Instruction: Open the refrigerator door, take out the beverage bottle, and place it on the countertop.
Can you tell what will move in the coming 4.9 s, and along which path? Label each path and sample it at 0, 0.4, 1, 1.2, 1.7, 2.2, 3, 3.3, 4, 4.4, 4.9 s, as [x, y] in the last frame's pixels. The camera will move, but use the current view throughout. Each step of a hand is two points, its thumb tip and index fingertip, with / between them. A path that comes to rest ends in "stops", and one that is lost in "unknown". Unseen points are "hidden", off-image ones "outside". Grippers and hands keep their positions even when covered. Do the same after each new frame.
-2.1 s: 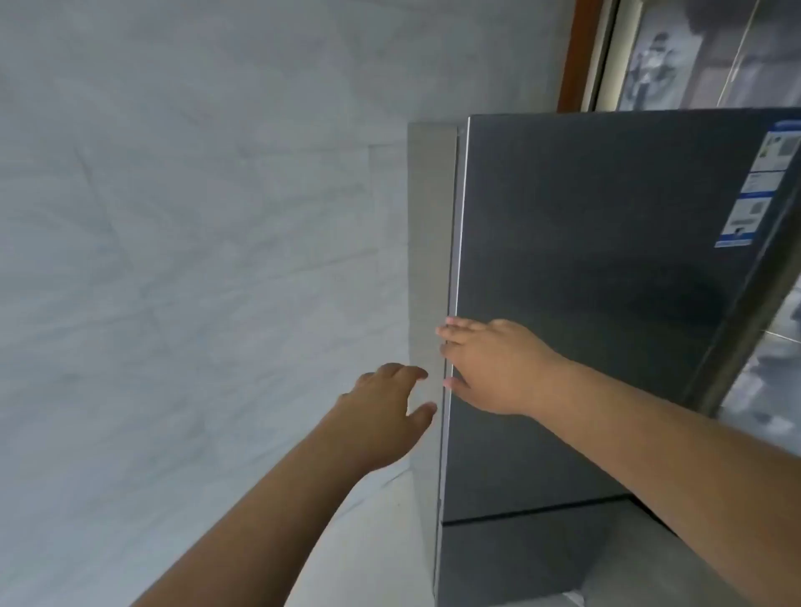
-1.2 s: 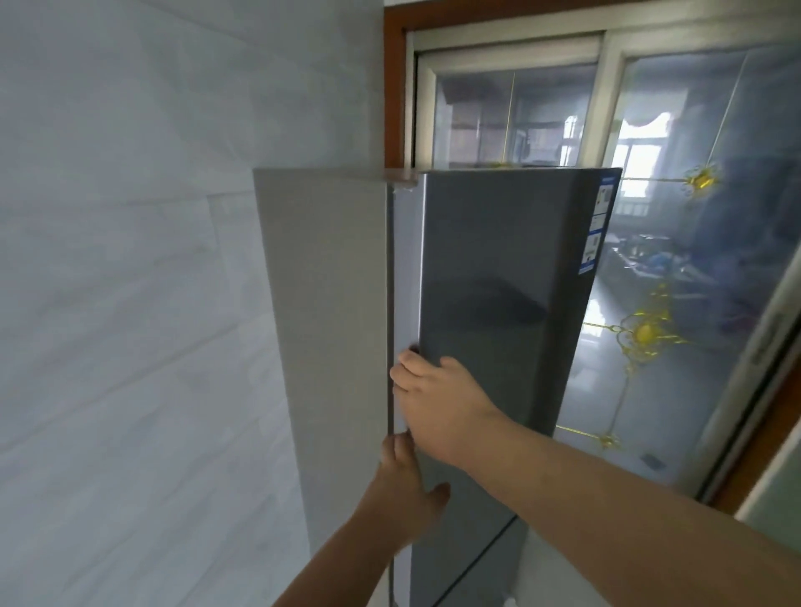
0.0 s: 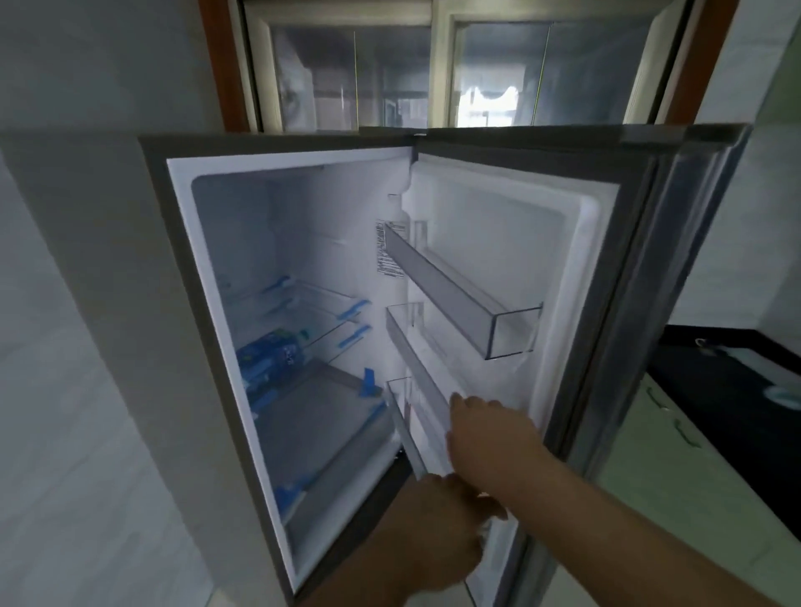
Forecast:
dark gray upper refrigerator door: [519, 350] [572, 332] [579, 302] [416, 272] stops
blue-labeled beverage bottle: [269, 354] [269, 354] [269, 354] [269, 354] [269, 354] [269, 354] [283, 347] [301, 344] [345, 366] [387, 360] [466, 369]
light blue bottle cap: [304, 335] [304, 335] [304, 335] [304, 335] [304, 335] [304, 335] [294, 321] [280, 322] [312, 339] [368, 332] [449, 335]
left hand: [474, 538]/[491, 515] [539, 434]/[535, 399] [516, 395]/[507, 371] [451, 385]/[443, 367] [293, 405]/[258, 398] [283, 404]/[262, 389] [299, 381]/[271, 372] [316, 395]/[289, 379] [342, 357]/[313, 369] [392, 365]/[371, 348] [469, 380]/[448, 346]
right hand: [456, 433]/[456, 400] [607, 421]/[579, 403] [608, 368]/[598, 350] [525, 360]/[515, 341] [371, 367]/[366, 351] [313, 361]/[308, 334] [308, 359]/[295, 355] [298, 350]/[302, 351] [355, 395]/[352, 388] [399, 407]/[395, 378] [463, 421]/[467, 386]

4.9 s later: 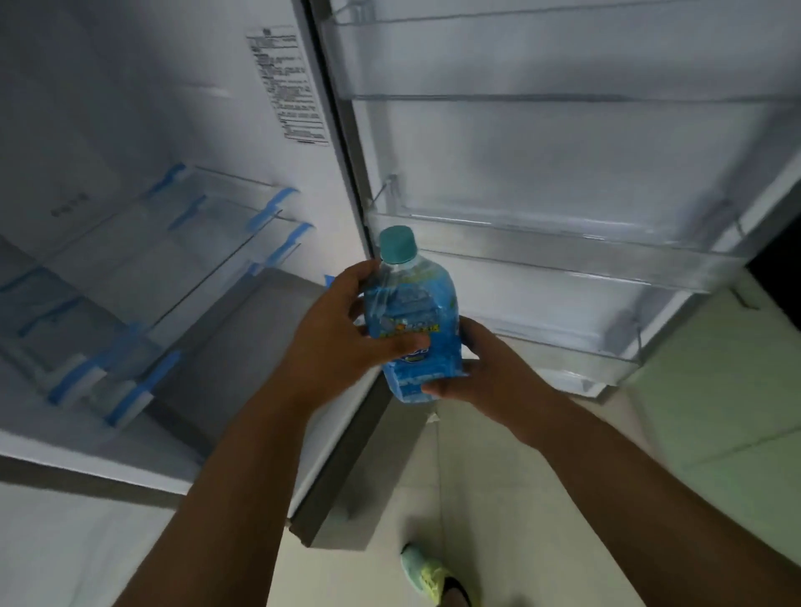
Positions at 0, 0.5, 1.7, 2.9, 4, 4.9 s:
blue-labeled beverage bottle: [414, 325] [724, 420] hidden hidden hidden hidden
light blue bottle cap: [397, 244] [760, 320] hidden hidden hidden hidden
left hand: [422, 342]/[390, 273] [742, 454]/[744, 354] unknown
right hand: [425, 389]/[432, 325] [685, 492]/[745, 421] unknown

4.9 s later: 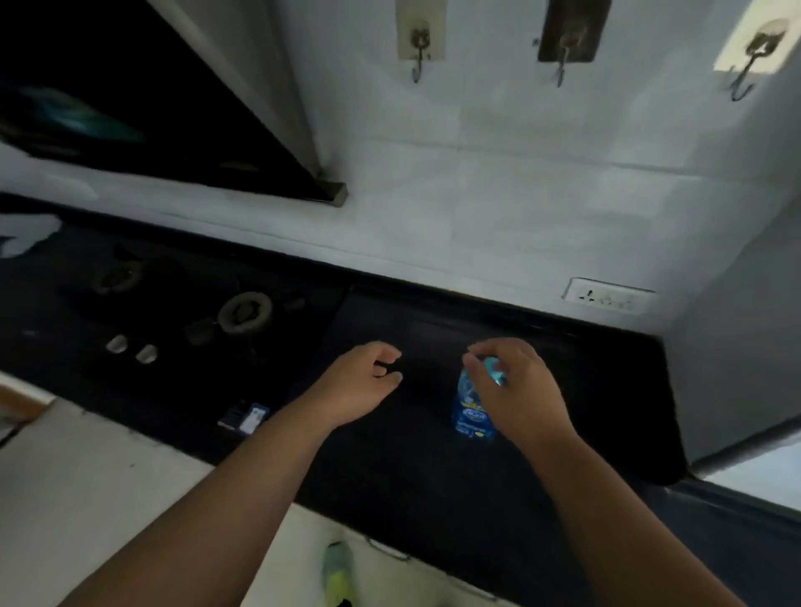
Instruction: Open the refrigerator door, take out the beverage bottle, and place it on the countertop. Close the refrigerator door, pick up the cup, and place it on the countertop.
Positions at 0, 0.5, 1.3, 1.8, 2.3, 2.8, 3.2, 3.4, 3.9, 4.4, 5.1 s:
left hand: [401, 373]/[401, 350] outside outside outside outside outside unknown
right hand: [470, 359]/[470, 350] [89, 465]/[100, 424] outside outside outside unknown

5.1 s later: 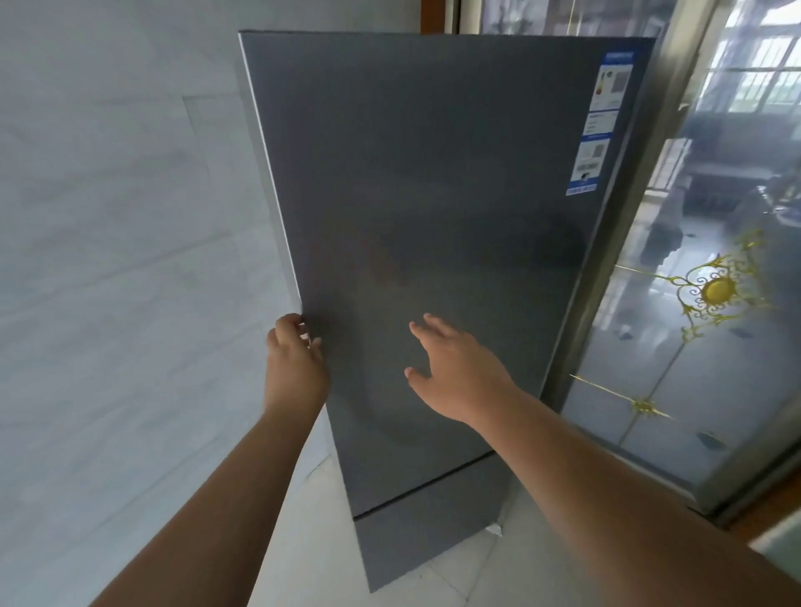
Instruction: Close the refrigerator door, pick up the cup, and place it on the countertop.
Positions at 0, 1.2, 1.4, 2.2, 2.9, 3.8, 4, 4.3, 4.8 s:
left hand: [313, 340]/[299, 323] outside outside outside outside outside outside outside outside
right hand: [409, 364]/[413, 314] outside outside outside outside outside outside outside outside

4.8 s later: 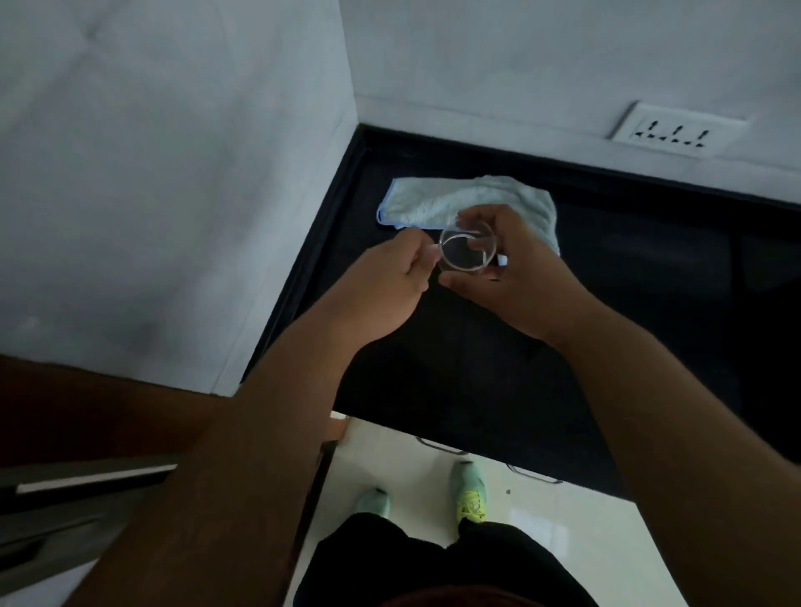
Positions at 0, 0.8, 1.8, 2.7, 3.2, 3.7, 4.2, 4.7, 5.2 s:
small clear cup with handle: [467, 247] outside hidden hidden hidden hidden hidden outside outside
left hand: [437, 245]/[436, 264] outside unknown
right hand: [444, 279]/[464, 220] outside unknown

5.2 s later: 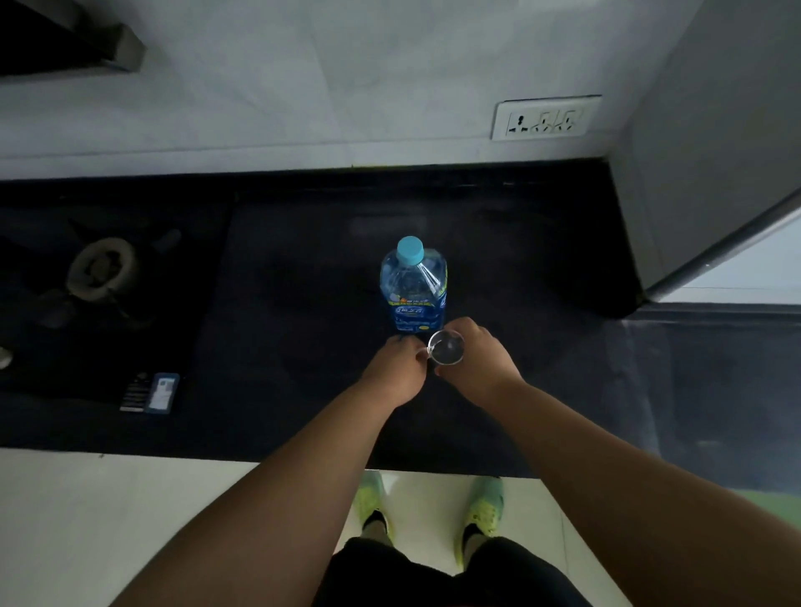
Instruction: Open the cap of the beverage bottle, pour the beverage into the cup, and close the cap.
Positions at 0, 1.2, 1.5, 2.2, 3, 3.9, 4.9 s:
blue-labeled beverage bottle: [414, 293] [393, 239] [385, 153] [287, 76] [270, 84] [211, 97] [325, 175]
light blue bottle cap: [411, 250] [421, 201] [443, 15] hidden hidden hidden outside
small clear cup with handle: [446, 348] [431, 360] stops
left hand: [422, 353]/[422, 367] [432, 279]/[406, 220] [436, 213]/[356, 89] unknown
right hand: [438, 370]/[447, 334] [398, 210]/[417, 196] outside/[480, 86] unknown

